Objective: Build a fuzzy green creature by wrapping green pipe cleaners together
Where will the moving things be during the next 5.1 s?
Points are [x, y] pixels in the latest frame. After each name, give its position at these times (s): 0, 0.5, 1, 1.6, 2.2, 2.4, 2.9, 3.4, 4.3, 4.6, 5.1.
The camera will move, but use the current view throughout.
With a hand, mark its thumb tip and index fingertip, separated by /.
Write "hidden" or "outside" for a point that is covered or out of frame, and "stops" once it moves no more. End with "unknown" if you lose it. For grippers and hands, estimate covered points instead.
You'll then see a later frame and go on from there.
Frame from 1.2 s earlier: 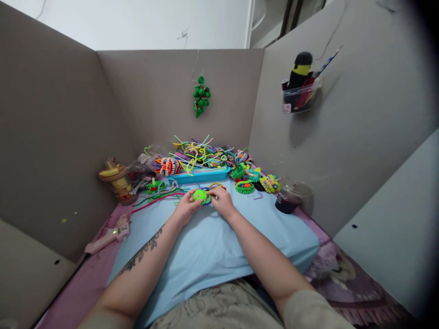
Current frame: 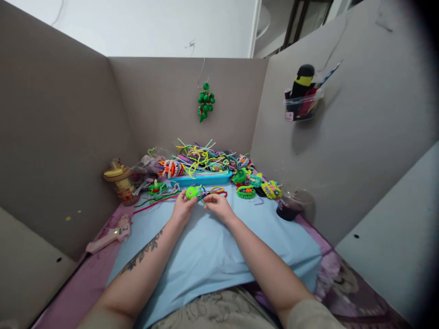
lime green pipe cleaner creature: [193, 193] [191, 194] [190, 194] [196, 196] [200, 200] stops
left hand: [198, 199]/[191, 191] [197, 198]/[189, 193] [196, 197]/[190, 194] [202, 201]/[197, 195] [203, 202]/[202, 199] [204, 202]/[203, 200] [202, 200]/[202, 198] [201, 200]/[200, 198] [204, 203]/[201, 200] stops
right hand: [207, 206]/[205, 201] [207, 213]/[201, 211] [207, 216]/[202, 215] [204, 202]/[206, 198] [212, 200]/[210, 201] [212, 199]/[210, 199] [209, 200]/[204, 199] [206, 201]/[204, 199] stops

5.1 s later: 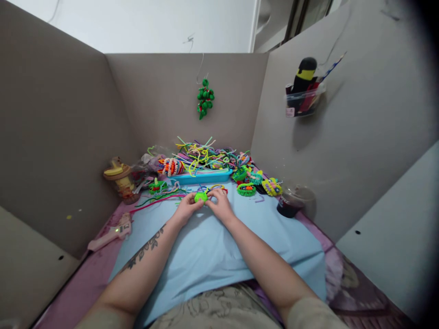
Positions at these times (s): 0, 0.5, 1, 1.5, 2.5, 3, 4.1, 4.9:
lime green pipe cleaner creature: [201, 197] [201, 198] [201, 198] [202, 199] [193, 193] [198, 197] [202, 199] [204, 193]
left hand: [205, 202]/[202, 198] [205, 202]/[202, 199] [205, 203]/[202, 199] [205, 204]/[202, 199] [198, 195]/[192, 191] [203, 201]/[200, 189] [205, 204]/[203, 190] [205, 200]/[198, 189]
right hand: [207, 201]/[206, 198] [208, 199]/[209, 199] [207, 200]/[206, 199] [206, 203]/[207, 202] [203, 203]/[201, 205] [214, 193]/[211, 195] stops

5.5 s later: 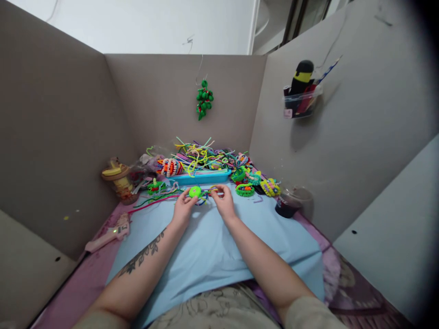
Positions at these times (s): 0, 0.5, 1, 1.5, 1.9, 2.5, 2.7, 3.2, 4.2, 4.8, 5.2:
lime green pipe cleaner creature: [196, 194] [199, 196] [200, 197] [203, 197] [202, 196] [201, 196] [200, 196] [204, 199] stops
left hand: [199, 197]/[191, 189] [200, 199]/[195, 192] [202, 202]/[197, 192] [202, 201]/[198, 192] [202, 201]/[199, 191] [202, 201]/[197, 191] [202, 201]/[197, 191] [203, 204]/[201, 192] stops
right hand: [212, 192]/[213, 189] [206, 198]/[202, 195] [207, 200]/[205, 201] [205, 205]/[203, 207] [203, 203]/[203, 203] [206, 197]/[206, 197] [209, 195]/[208, 194] [210, 195]/[212, 197] [206, 198]/[207, 200] [207, 197]/[210, 196] [208, 198]/[204, 200]

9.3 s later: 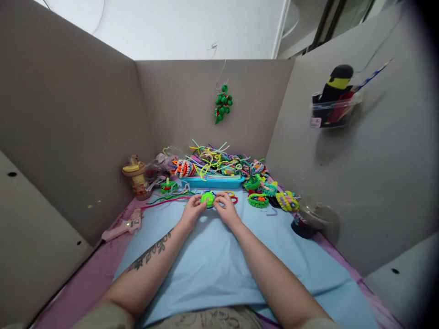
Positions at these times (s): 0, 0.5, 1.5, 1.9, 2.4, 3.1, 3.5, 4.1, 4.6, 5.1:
bright green pipe cleaner: hidden hidden hidden hidden hidden [184, 192] [167, 185] [174, 178] [193, 157] [243, 192]
pink pipe cleaner: [169, 200] [169, 200] [184, 198] [184, 202] [193, 210] [178, 185] [192, 183] [197, 191] [196, 196] [207, 189]
dark green pipe cleaner: [160, 198] [160, 198] hidden hidden [169, 202] [181, 208] [181, 205] [181, 205] [181, 205] [173, 191]
left hand: [207, 203]/[204, 197] [210, 203]/[208, 200] [180, 196]/[181, 193] [184, 203]/[185, 199] [195, 211]/[197, 209] [180, 187]/[180, 186] [162, 183]/[161, 183] [163, 181]/[160, 183] [181, 189]/[179, 185] [195, 197]/[196, 194]
right hand: [214, 202]/[214, 204] [217, 203]/[217, 206] [219, 203]/[219, 205] [220, 202]/[220, 204] [222, 202]/[221, 201] [187, 185]/[180, 183] [223, 185]/[221, 184] [228, 173]/[222, 168] [203, 158]/[199, 163] [249, 172]/[246, 175]

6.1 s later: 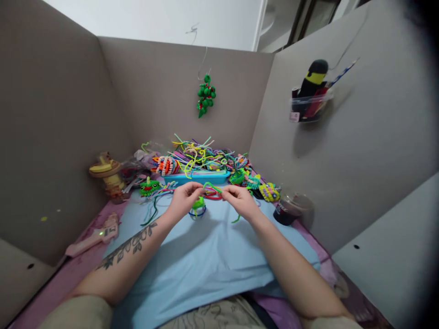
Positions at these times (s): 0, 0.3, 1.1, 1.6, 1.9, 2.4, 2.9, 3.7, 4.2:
bright green pipe cleaner: [219, 191] [218, 200] [234, 211] [243, 223] [244, 227] [240, 207] [233, 217] stops
left hand: [204, 189]/[203, 189] [198, 189]/[199, 190] [203, 212]/[205, 214] [202, 215]/[204, 219] [204, 219]/[205, 222] [192, 200]/[187, 191] [194, 209]/[193, 202] [190, 206]/[189, 206] [194, 209]/[192, 200]
right hand: [222, 193]/[222, 199] [217, 201]/[218, 208] [211, 218]/[206, 213] [213, 219]/[210, 221] [211, 220]/[208, 223] [215, 199]/[211, 201] [203, 212]/[202, 215] [200, 219]/[198, 221] [200, 220]/[196, 222]

